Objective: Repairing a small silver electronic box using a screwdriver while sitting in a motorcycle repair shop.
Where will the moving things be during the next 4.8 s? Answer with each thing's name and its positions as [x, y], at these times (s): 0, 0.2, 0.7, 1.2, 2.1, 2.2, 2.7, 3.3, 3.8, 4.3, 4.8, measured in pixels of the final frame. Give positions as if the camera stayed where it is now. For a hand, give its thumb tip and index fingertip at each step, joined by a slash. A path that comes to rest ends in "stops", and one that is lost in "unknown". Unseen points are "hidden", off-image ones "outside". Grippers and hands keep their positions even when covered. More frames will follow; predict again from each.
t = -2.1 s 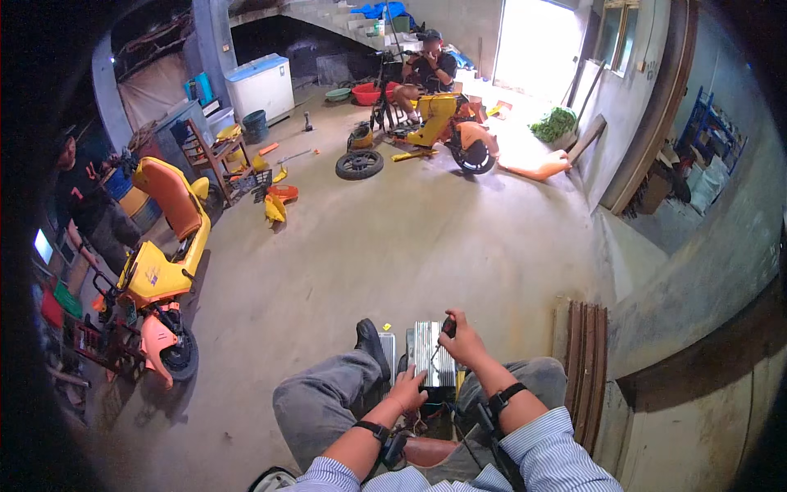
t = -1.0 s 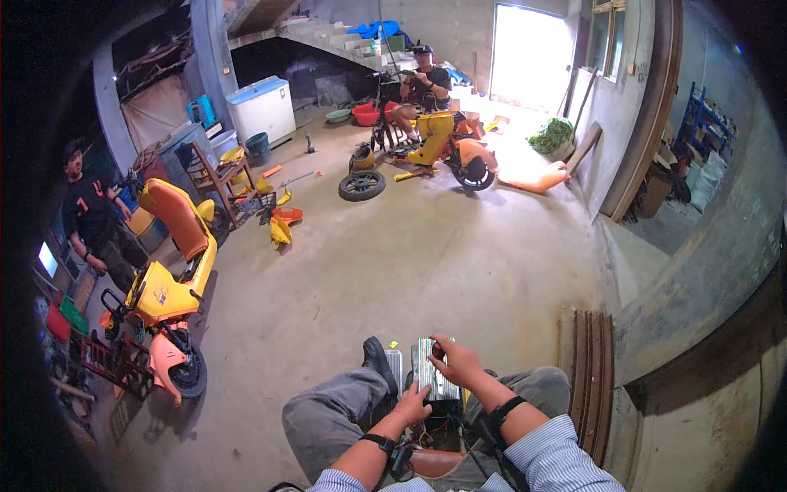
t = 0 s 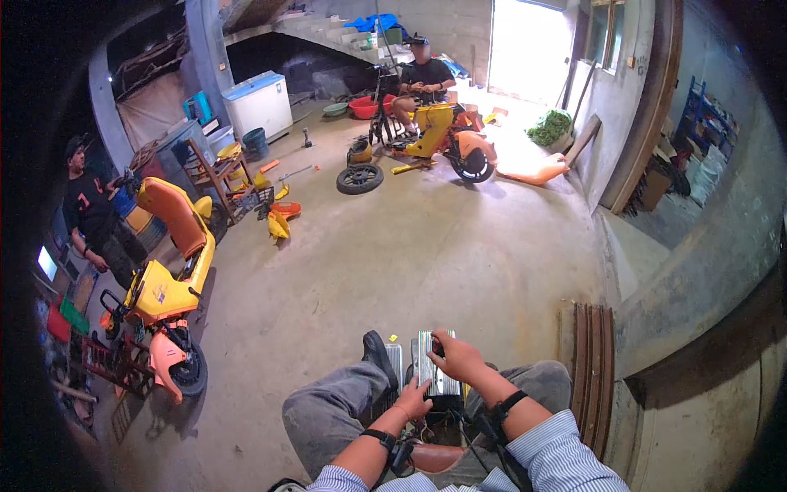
red and black screwdriver: [437, 351] [436, 352] [445, 350] [452, 349] [424, 355] [424, 360] [415, 359] [431, 350] [465, 340] [457, 356] [467, 354]
left hand: [431, 403]/[429, 379] [431, 403]/[426, 376] [438, 412]/[415, 397] [434, 410]/[416, 398] [428, 410]/[414, 404] [435, 410]/[420, 402] [438, 407]/[429, 398] [428, 407]/[423, 402] [439, 412]/[430, 405] [433, 413]/[427, 403] [434, 411]/[419, 397]
right hand: [431, 355]/[436, 336] [430, 356]/[435, 336] [438, 354]/[447, 333] [447, 351]/[455, 331] [420, 360]/[423, 340] [423, 362]/[425, 343] [413, 365]/[410, 347] [425, 351]/[428, 331] [459, 340]/[468, 320] [453, 357]/[459, 338] [462, 352]/[471, 336]

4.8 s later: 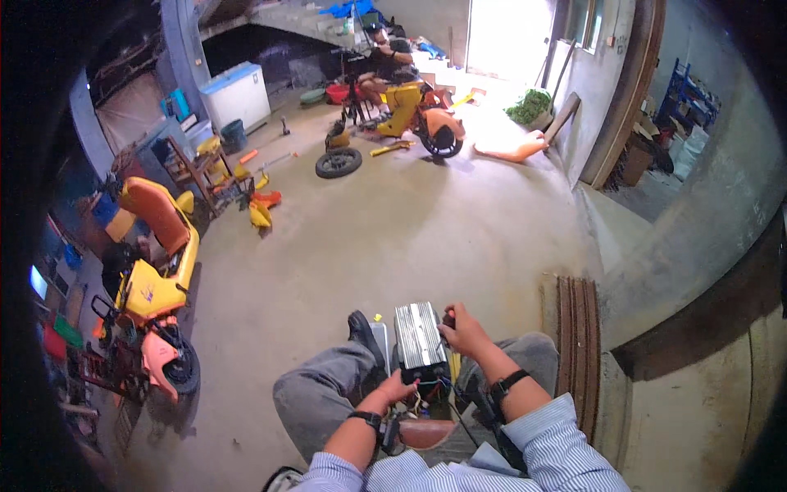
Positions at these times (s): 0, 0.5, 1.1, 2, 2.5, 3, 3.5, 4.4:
red and black screwdriver: [446, 328] [434, 330] [434, 323] [441, 322] [451, 317] [465, 317] [443, 317] [418, 330]
right hand: [441, 326]/[449, 310] [424, 331]/[430, 318] [428, 324]/[434, 312] [433, 317]/[443, 313] [445, 309]/[455, 307] [458, 305]/[465, 303] [447, 306]/[456, 302] [414, 325]/[423, 320]

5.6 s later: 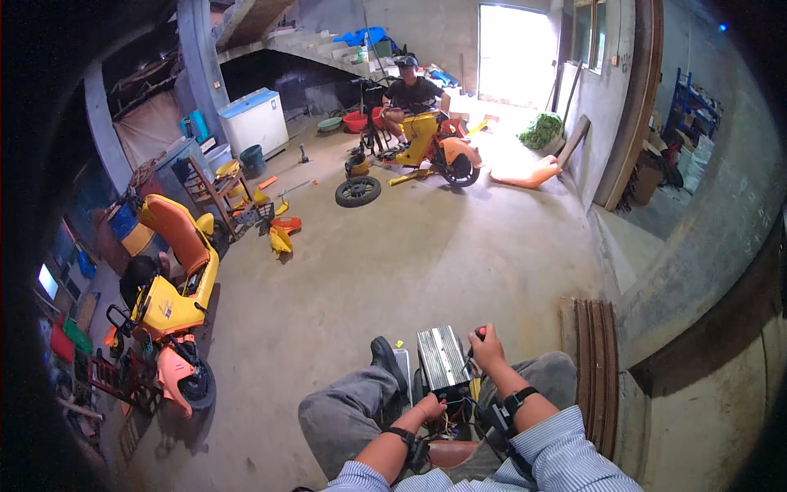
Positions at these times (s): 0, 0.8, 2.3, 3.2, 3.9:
red and black screwdriver: [475, 346] [484, 342] [447, 357] [463, 343] [440, 357]
left hand: [448, 407]/[434, 401] [446, 406]/[434, 395] [448, 407]/[437, 401] [446, 410]/[429, 394] [442, 402]/[436, 382]
right hand: [470, 335]/[480, 332] [484, 326]/[491, 325] [439, 353]/[452, 346] [456, 332]/[467, 331] [430, 360]/[439, 349]

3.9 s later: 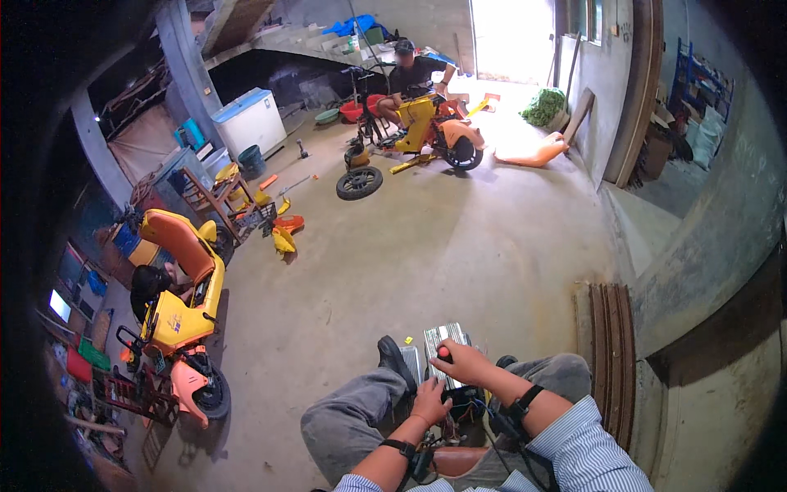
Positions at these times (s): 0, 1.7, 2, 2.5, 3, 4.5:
red and black screwdriver: [443, 359] [454, 352] [454, 354] [453, 355] [454, 352] [461, 354]
right hand: [433, 363]/[443, 351] [443, 353]/[457, 348] [444, 355]/[456, 349] [442, 356]/[455, 350] [441, 358]/[456, 352] [452, 354]/[464, 358]

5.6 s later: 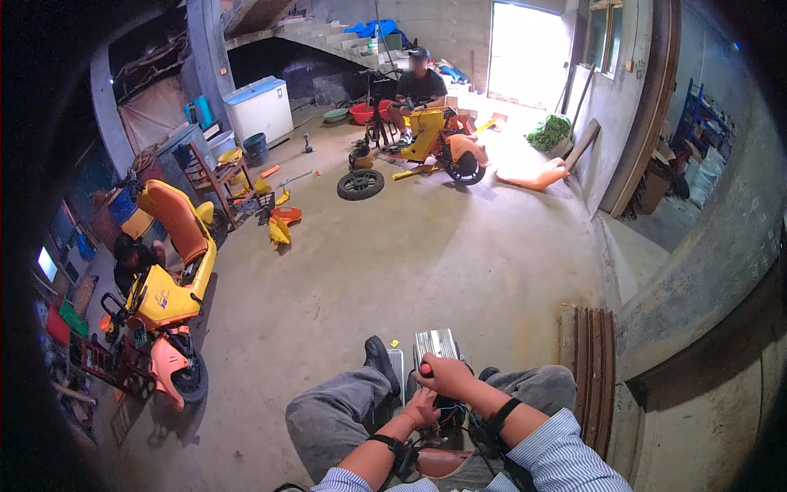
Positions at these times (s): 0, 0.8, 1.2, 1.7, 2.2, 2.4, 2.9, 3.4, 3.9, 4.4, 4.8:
red and black screwdriver: [425, 371] [447, 358] [448, 355] [450, 349] [448, 347] [451, 349] [454, 348] [460, 345] [464, 344] [468, 343] [448, 341]
right hand: [417, 375]/[431, 367] [437, 354]/[448, 350] [437, 355]/[450, 351] [440, 346]/[451, 343] [439, 347]/[450, 343] [439, 348]/[454, 344] [444, 345]/[457, 343] [455, 334]/[464, 337] [464, 330]/[471, 334] [470, 330]/[476, 331] [439, 338]/[452, 336]

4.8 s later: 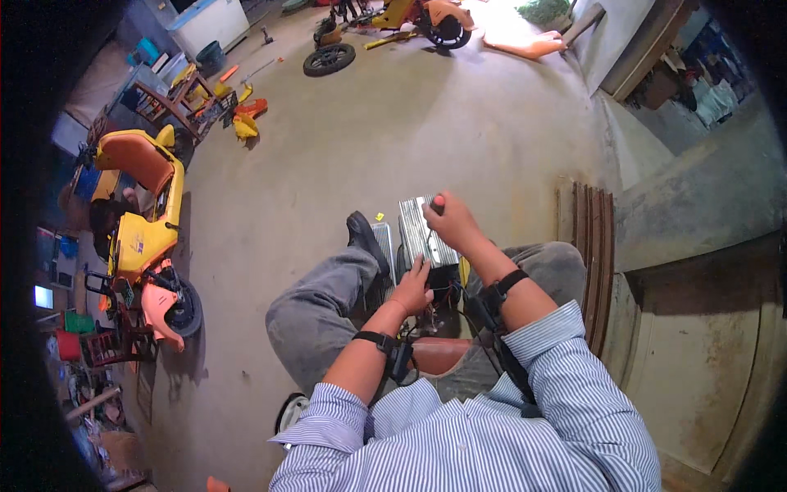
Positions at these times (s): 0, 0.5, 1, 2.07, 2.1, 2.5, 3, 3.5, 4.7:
red and black screwdriver: [437, 210] [398, 227] [392, 231] [441, 206] [442, 206] [450, 205] [454, 207] [452, 204] [401, 218]
right hand: [426, 208]/[441, 205] [390, 230]/[404, 217] [383, 233]/[397, 219] [427, 202]/[440, 198] [428, 201]/[442, 198] [438, 197]/[449, 199] [447, 193]/[454, 196] [442, 195]/[454, 196] [391, 218]/[407, 209]

